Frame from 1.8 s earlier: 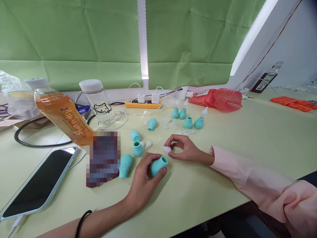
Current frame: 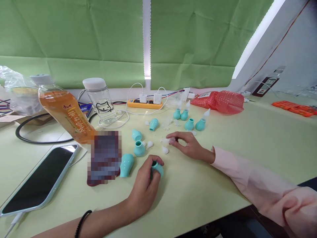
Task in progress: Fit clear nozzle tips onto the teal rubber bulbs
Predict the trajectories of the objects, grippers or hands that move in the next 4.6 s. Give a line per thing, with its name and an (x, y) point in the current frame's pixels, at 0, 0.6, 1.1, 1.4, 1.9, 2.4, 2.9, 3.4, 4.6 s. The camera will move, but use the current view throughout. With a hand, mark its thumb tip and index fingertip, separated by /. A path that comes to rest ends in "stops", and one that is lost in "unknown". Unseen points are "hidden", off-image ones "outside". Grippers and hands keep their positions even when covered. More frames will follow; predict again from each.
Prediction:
teal rubber bulb: (157, 170) (152, 173) (153, 173) (153, 175) (152, 174) (152, 173) (156, 176) (157, 177) (159, 176)
clear plastic nozzle: (169, 141) (162, 165) (163, 165) (164, 166) (163, 165) (163, 164) (169, 156) (167, 165) (170, 169)
left hand: (155, 171)/(161, 167) (166, 168)/(162, 174) (166, 168)/(166, 167) (169, 170)/(169, 166) (167, 169)/(168, 164) (168, 169)/(168, 168) (165, 178)/(162, 162) (166, 173)/(163, 180) (170, 177)/(170, 174)
right hand: (172, 141)/(168, 139) (175, 142)/(173, 141) (180, 148)/(177, 148) (171, 165)/(165, 161) (173, 165)/(164, 162) (169, 170)/(163, 161) (174, 163)/(166, 151) (175, 174)/(163, 160) (176, 173)/(169, 166)

